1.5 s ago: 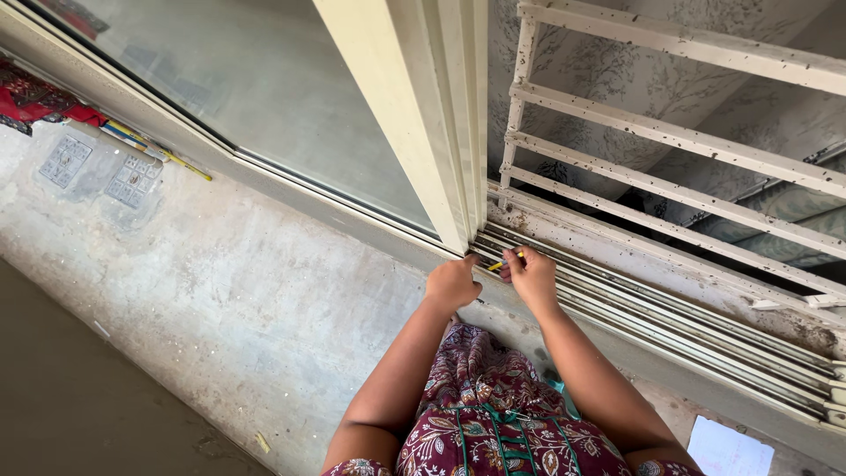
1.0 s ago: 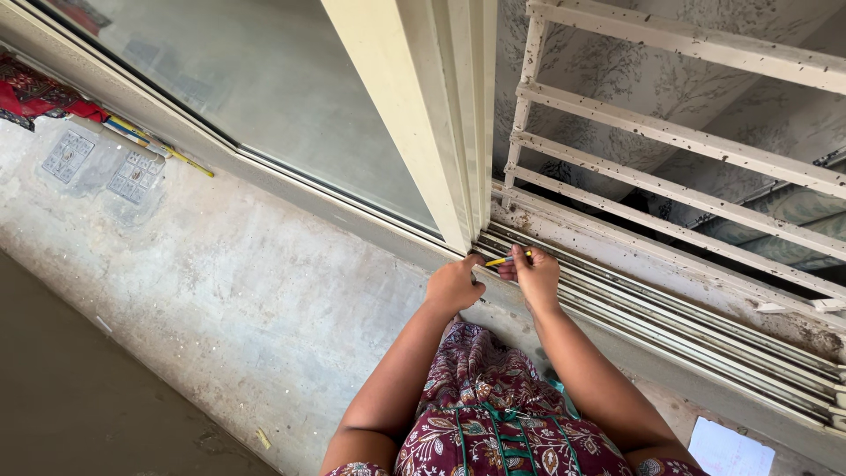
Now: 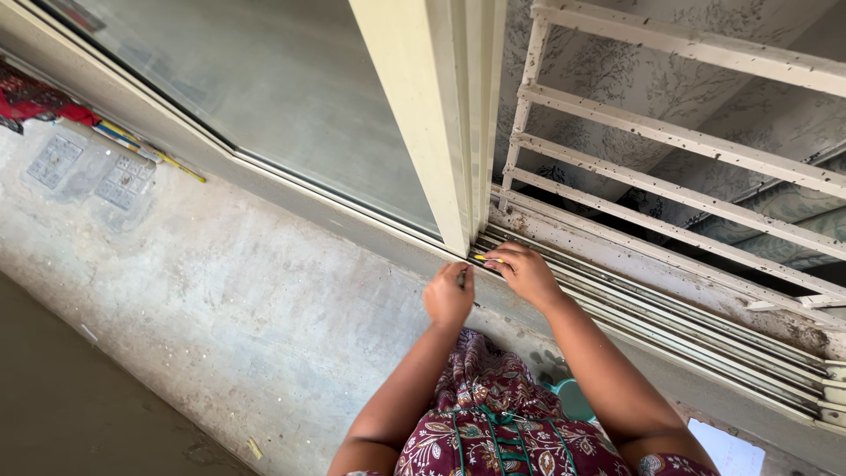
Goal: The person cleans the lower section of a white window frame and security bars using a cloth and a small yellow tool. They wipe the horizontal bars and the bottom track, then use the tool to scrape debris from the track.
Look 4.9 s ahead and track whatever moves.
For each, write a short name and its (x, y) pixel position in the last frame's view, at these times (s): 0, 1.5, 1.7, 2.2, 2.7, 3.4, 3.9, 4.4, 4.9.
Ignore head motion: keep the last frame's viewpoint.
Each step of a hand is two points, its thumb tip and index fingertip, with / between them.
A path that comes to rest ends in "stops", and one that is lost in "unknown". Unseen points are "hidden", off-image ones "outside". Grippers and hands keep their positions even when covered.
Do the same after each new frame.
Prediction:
small yellow scraping tool: (489, 259) (511, 260) (516, 264) (527, 274) (511, 269) (506, 266) (507, 248) (508, 247) (508, 237)
small greyish-purple cloth: (463, 278) (477, 278) (481, 277) (489, 275) (474, 300) (443, 273) hidden hidden hidden
left hand: (469, 268)/(465, 268) (485, 277)/(480, 257) (491, 275)/(480, 254) (499, 274)/(486, 255) (493, 276)/(490, 256) (452, 272)/(443, 266) (498, 275)/(483, 242) (497, 274)/(483, 243) (506, 269)/(490, 238)
right hand: (491, 265)/(487, 256) (517, 270)/(512, 262) (512, 266)/(505, 261) (529, 284)/(528, 277) (509, 273)/(508, 263) (505, 268)/(503, 264) (504, 250)/(503, 245) (513, 252)/(511, 247) (513, 245)/(511, 240)

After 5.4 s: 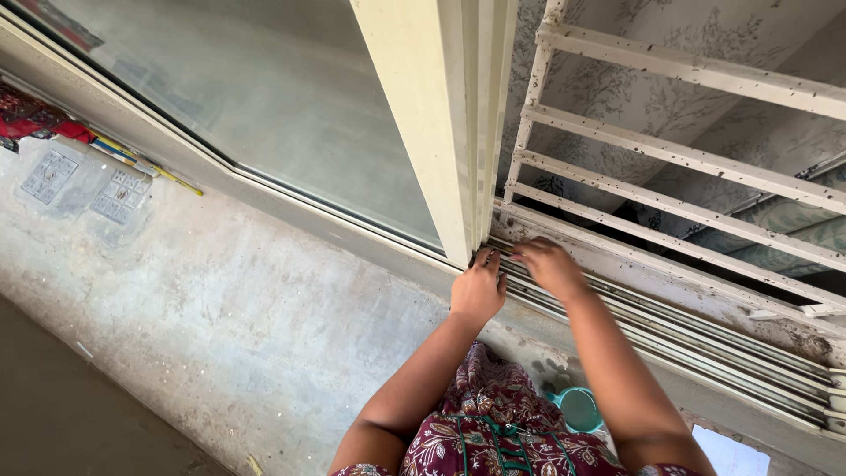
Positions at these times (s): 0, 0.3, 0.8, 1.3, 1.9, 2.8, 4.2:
small yellow scraping tool: (513, 251) (518, 254) (525, 258) (519, 254) (535, 253) (560, 251) (544, 264)
right hand: (517, 257)/(513, 251) (521, 254)/(519, 246) (521, 267)/(521, 259) (530, 265)/(519, 259) (525, 258)/(508, 251) (555, 253)/(553, 250) (539, 267)/(535, 259)

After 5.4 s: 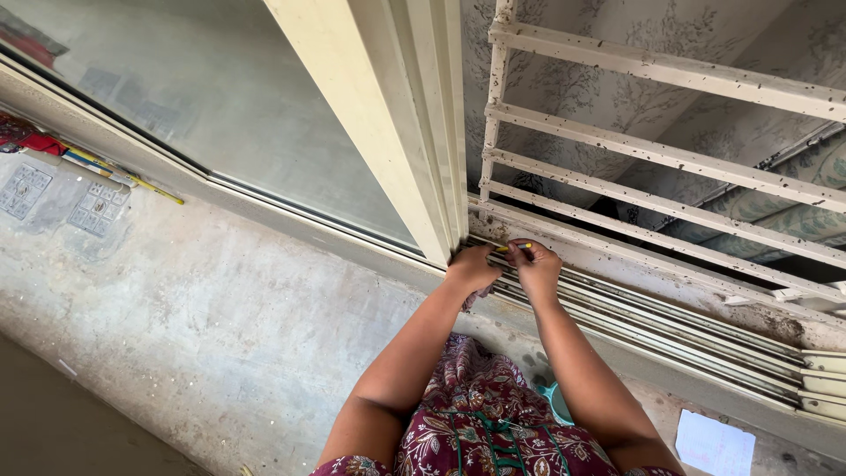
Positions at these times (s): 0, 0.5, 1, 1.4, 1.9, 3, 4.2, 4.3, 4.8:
small yellow scraping tool: (516, 247) (501, 252) (494, 272) (529, 276) (525, 276) (515, 275) (472, 274) (461, 284) (490, 279)
small greyish-purple cloth: (477, 292) (459, 280) hidden hidden hidden hidden (430, 326) (421, 303) (438, 308)
left hand: (497, 272)/(492, 252) (470, 285)/(470, 259) (448, 289)/(446, 267) (479, 297)/(479, 269) (487, 297)/(499, 267) (453, 300)/(450, 263) (446, 309)/(452, 278) (428, 311)/(430, 284) (460, 307)/(453, 267)
right hand: (511, 245)/(509, 243) (501, 252)/(498, 248) (492, 276)/(491, 270) (521, 278)/(521, 273) (520, 276)/(522, 269) (509, 276)/(509, 271) (471, 277)/(468, 272) (462, 289)/(459, 283) (484, 282)/(484, 276)

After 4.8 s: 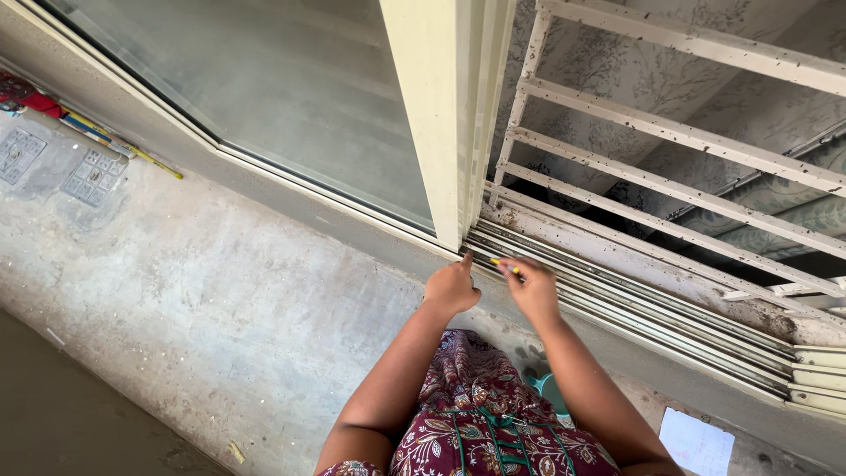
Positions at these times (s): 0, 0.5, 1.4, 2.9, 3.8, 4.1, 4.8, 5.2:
small yellow scraping tool: (505, 266) (496, 267) (524, 264) (618, 274) (592, 265) (531, 279) (628, 298) (615, 296)
small greyish-purple cloth: (451, 292) (466, 298) hidden (544, 298) (515, 294) (462, 287) (543, 316) (539, 317)
left hand: (473, 292)/(467, 252) (477, 289)/(471, 251) (487, 293)/(490, 248) (573, 296)/(577, 260) (539, 288)/(561, 260) (479, 279)/(482, 277) (558, 311)/(567, 281) (572, 318)/(581, 292)
right hand: (500, 268)/(499, 263) (491, 270)/(493, 260) (522, 266)/(522, 260) (618, 270)/(618, 270) (594, 263)/(590, 260) (530, 281)/(528, 274) (624, 293)/(630, 296) (619, 289)/(615, 293)

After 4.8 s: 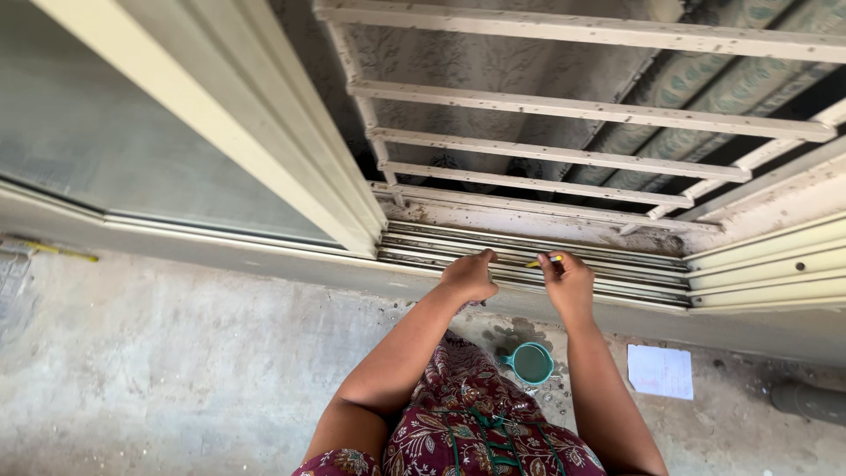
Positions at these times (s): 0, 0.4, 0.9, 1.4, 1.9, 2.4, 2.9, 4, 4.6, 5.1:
small yellow scraping tool: (545, 260) (534, 262) (529, 252) (451, 292) (481, 288) (552, 251) (532, 258) (511, 247) (459, 263) (457, 240)
small greyish-purple cloth: (477, 299) (478, 301) (466, 298) (401, 282) (442, 275) (458, 280) (472, 284) (461, 283) (400, 308) (421, 285)
left hand: (488, 290)/(491, 260) (504, 293)/(510, 266) (492, 289)/(498, 257) (409, 284)/(411, 278) (447, 282)/(449, 256) (473, 274)/(471, 229) (483, 273)/(482, 233) (465, 273)/(468, 235) (419, 294)/(422, 274) (431, 266)/(411, 229)
right hand: (540, 257)/(547, 258) (535, 255)/(534, 259) (531, 249)/(528, 251) (447, 296)/(444, 291) (474, 286)/(476, 282) (550, 249)/(548, 250) (522, 249)/(522, 242) (500, 242)/(501, 236) (459, 264)/(455, 261) (446, 240)/(447, 233)

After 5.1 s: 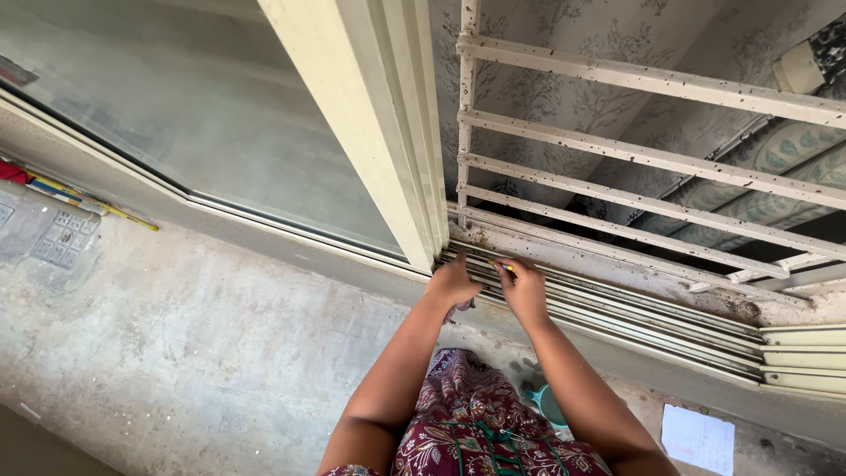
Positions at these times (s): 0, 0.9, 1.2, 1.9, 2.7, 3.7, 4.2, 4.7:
small yellow scraping tool: (506, 267) (497, 256) (490, 266) (488, 287) (491, 248) (492, 268) (466, 234) hidden
small greyish-purple cloth: (461, 305) (460, 305) (434, 323) (441, 319) (463, 298) (461, 306) (460, 310) (522, 286)
left hand: (475, 288)/(459, 248) (479, 289)/(473, 252) (451, 302)/(458, 269) (452, 300)/(448, 267) (471, 283)/(463, 248) (458, 303)/(448, 261) (478, 293)/(468, 271) (518, 277)/(502, 249)
right hand: (495, 265)/(497, 259) (492, 255)/(491, 250) (490, 266)/(485, 261) (484, 288)/(483, 286) (485, 246)/(489, 246) (491, 269)/(493, 267) (485, 241)/(486, 227) (526, 291)/(543, 260)

